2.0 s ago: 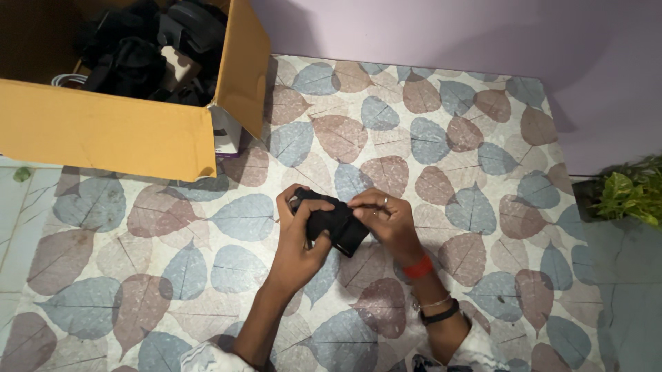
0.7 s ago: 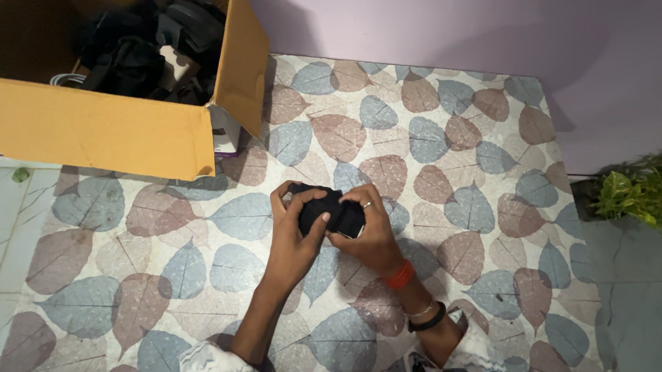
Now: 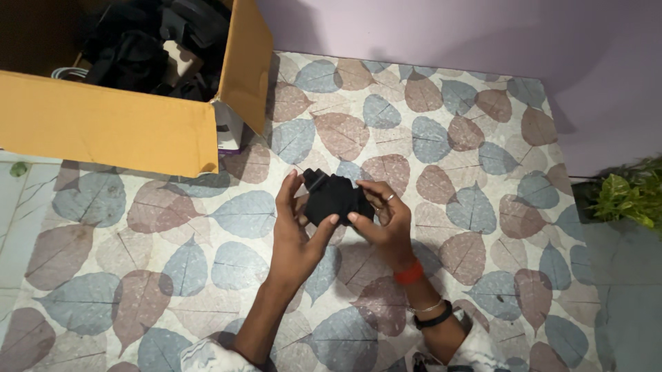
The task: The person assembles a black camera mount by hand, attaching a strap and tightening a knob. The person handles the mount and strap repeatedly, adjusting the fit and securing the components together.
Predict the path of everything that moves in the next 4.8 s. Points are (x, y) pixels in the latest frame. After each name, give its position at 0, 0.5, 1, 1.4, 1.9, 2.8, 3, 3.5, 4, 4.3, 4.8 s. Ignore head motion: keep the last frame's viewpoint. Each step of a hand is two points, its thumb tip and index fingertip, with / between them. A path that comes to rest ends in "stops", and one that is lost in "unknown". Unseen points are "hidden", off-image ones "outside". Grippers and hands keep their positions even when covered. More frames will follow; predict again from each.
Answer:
black camera mount with strap: (335, 202) (339, 205) (350, 214) (342, 218) (336, 210) (327, 212) (317, 204) (299, 198) (309, 204) (315, 209) (328, 226)
left hand: (335, 218)/(295, 172) (336, 221)/(331, 191) (340, 227)/(339, 195) (333, 218)/(333, 201) (333, 215)/(318, 190) (334, 222)/(329, 198) (327, 212)/(317, 187) (322, 211)/(285, 179) (332, 214)/(289, 188) (339, 219)/(304, 185) (354, 241)/(321, 197)
right hand: (352, 216)/(359, 183) (368, 208)/(355, 189) (374, 201)/(351, 202) (361, 212)/(360, 198) (346, 220)/(355, 185) (336, 234)/(339, 192) (357, 205)/(354, 192) (337, 217)/(340, 206) (352, 207)/(354, 203) (353, 205)/(357, 205) (369, 207)/(366, 214)

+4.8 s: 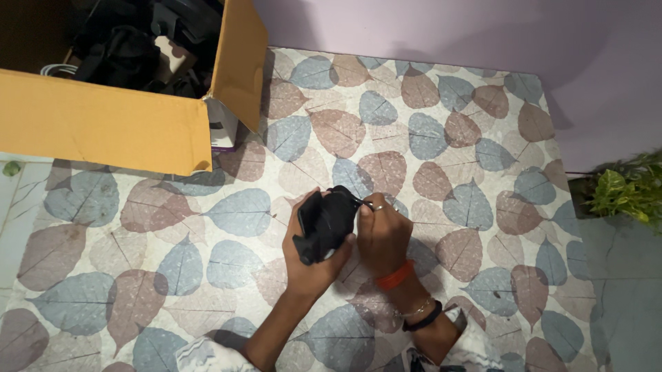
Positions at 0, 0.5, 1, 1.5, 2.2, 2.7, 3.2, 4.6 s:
black camera mount with strap: (326, 223) (324, 223) (321, 229) (312, 224) (311, 224) (310, 223) (344, 198) (311, 208)
left hand: (352, 238)/(318, 193) (353, 235)/(316, 192) (355, 241)/(320, 202) (341, 232)/(308, 200) (342, 233)/(323, 212) (340, 230)/(309, 206) (339, 225)/(311, 187) (332, 230)/(324, 193)
right hand: (367, 204)/(364, 210) (361, 204)/(363, 202) (359, 214)/(371, 219) (344, 215)/(354, 208) (350, 221)/(363, 224) (348, 213)/(357, 230) (372, 202)/(352, 195) (348, 213)/(350, 201)

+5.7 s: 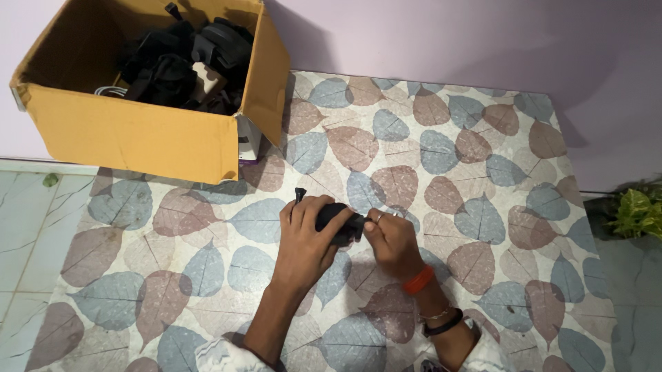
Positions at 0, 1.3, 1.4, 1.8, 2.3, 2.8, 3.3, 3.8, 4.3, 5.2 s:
black camera mount with strap: (333, 221) (336, 225) (338, 226) (343, 238) (346, 241) (347, 245) (343, 245) (349, 251) stops
left hand: (338, 240)/(350, 210) (350, 244)/(347, 206) (350, 247)/(346, 206) (351, 262)/(350, 203) (347, 268)/(333, 198) (349, 271)/(331, 197) (346, 270)/(322, 184) (353, 279)/(338, 191) (352, 279)/(334, 189) (347, 277)/(336, 191)
right hand: (368, 222)/(369, 228) (364, 224)/(356, 218) (370, 224)/(360, 222) (364, 237)/(357, 223) (362, 241)/(357, 227) (360, 245)/(355, 229) (363, 249)/(362, 238) (368, 212)/(368, 220) (370, 250)/(364, 240) (365, 243)/(361, 245)

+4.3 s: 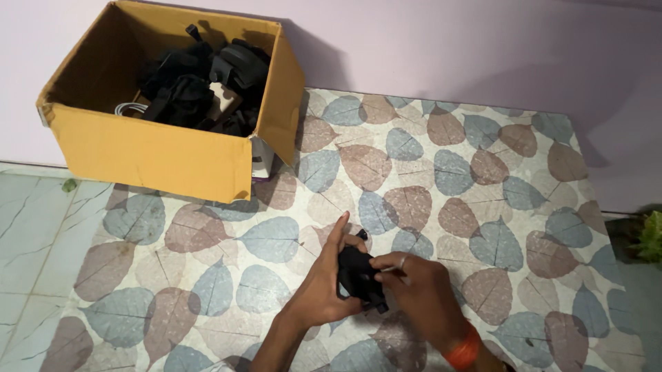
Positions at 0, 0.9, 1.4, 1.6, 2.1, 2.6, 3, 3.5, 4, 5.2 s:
black camera mount with strap: (360, 275) (356, 276) (356, 276) (357, 276) (354, 276) (357, 274) (360, 278) (357, 273) (356, 277) (351, 252)
left hand: (363, 306)/(344, 212) (357, 303)/(347, 214) (357, 303)/(351, 219) (360, 303)/(355, 224) (362, 302)/(350, 228) (358, 296)/(355, 244) (359, 302)/(369, 250) (360, 296)/(367, 263) (361, 299)/(367, 267) (360, 274)/(361, 240)
right hand: (381, 276)/(375, 265) (377, 268)/(372, 270) (374, 277)/(378, 271) (376, 271)/(374, 267) (376, 270)/(388, 267) (378, 255)/(390, 249) (373, 257)/(388, 249) (378, 263)/(381, 260) (383, 282)/(378, 273) (388, 266)/(387, 262)

